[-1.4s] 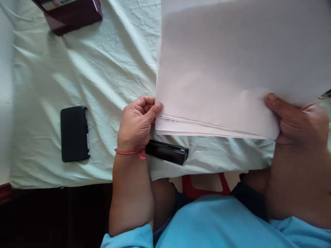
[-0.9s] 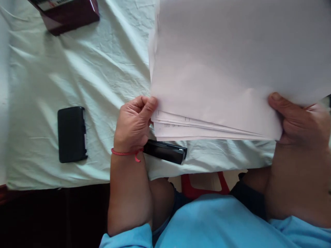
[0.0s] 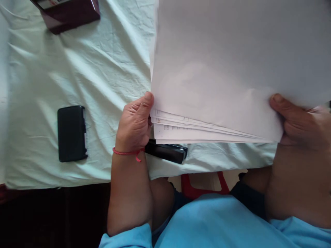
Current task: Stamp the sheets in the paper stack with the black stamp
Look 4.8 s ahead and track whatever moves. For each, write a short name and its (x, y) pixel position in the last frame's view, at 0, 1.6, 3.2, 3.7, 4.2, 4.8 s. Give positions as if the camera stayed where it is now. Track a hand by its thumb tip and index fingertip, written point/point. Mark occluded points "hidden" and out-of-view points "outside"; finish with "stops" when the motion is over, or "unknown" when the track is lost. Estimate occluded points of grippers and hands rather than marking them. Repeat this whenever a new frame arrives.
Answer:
white paper stack: (238, 68) (204, 79) (198, 86) (212, 106) (215, 58) (225, 59)

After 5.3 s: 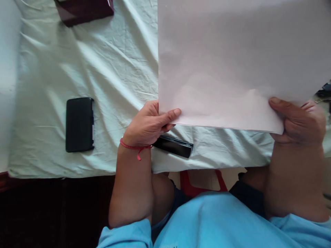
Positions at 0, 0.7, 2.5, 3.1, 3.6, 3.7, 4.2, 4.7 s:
white paper stack: (238, 62) (235, 63) (215, 105) (202, 116) (224, 75) (227, 67) (232, 64) (235, 71)
left hand: (192, 111)/(172, 119) (180, 99)/(174, 112) (165, 95)/(161, 95) unknown
right hand: (267, 100)/(282, 94) (284, 93)/(288, 95) unknown

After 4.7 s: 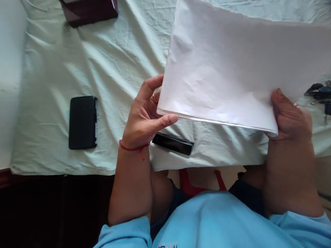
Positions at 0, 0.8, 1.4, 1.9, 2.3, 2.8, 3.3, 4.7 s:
white paper stack: (235, 72) (235, 73) (230, 81) (237, 77) (242, 73) (251, 91) (252, 102) (253, 99)
black stapler-like stamp: (173, 144) (173, 144) (173, 144) (173, 144) (173, 144) (173, 144) (173, 144) (176, 135)
left hand: (183, 119)/(167, 76) (171, 101)/(173, 99) (168, 106)/(169, 111) (175, 98)/(168, 85) (190, 107)/(179, 107) (186, 123)/(183, 116) (185, 124)/(182, 112) (186, 137)/(175, 133)
right hand: (273, 88)/(276, 87) (267, 89)/(271, 89) (258, 93)/(263, 92) (258, 101)/(266, 100) (266, 102)/(276, 100) (269, 108)/(278, 104) (268, 115)/(276, 114) (267, 115)/(273, 110)

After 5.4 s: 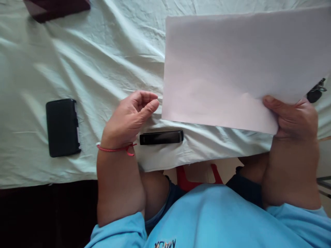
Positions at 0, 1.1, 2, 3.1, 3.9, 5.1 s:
white paper stack: (235, 70) (233, 72) (229, 73) (228, 69) (225, 75) (229, 73)
left hand: (163, 99)/(158, 101) (172, 100)/(158, 116) (168, 91)/(156, 110) (167, 93)/(155, 110) (160, 86)/(147, 111) (163, 87)/(159, 108)
right hand: (261, 99)/(274, 95) (259, 94)/(269, 90) (254, 95)/(266, 95) (255, 95)/(263, 93) (250, 96)/(257, 93) (251, 90)/(258, 96)

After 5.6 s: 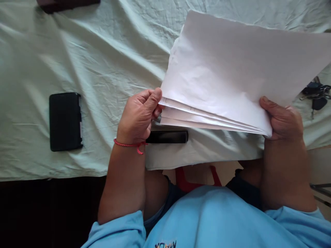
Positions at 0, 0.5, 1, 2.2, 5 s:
white paper stack: (234, 77) (230, 78) (229, 73) (230, 61) (195, 119)
left hand: (167, 80)/(158, 106) (168, 86)/(157, 107) (168, 89)/(157, 102) (158, 77)/(161, 91) (172, 104)/(164, 100)
right hand: (257, 98)/(263, 97) (254, 100)/(260, 101) (255, 100)/(262, 97) (268, 101)/(274, 96) unknown

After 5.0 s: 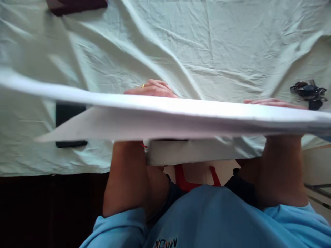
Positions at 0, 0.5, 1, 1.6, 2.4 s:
white paper stack: (197, 117) (217, 123) (229, 73) (238, 83) (242, 98)
left hand: (175, 103)/(167, 99) (181, 106)/(176, 102) (181, 90)/(176, 105) (177, 111)/(175, 107) (180, 141)/(182, 132)

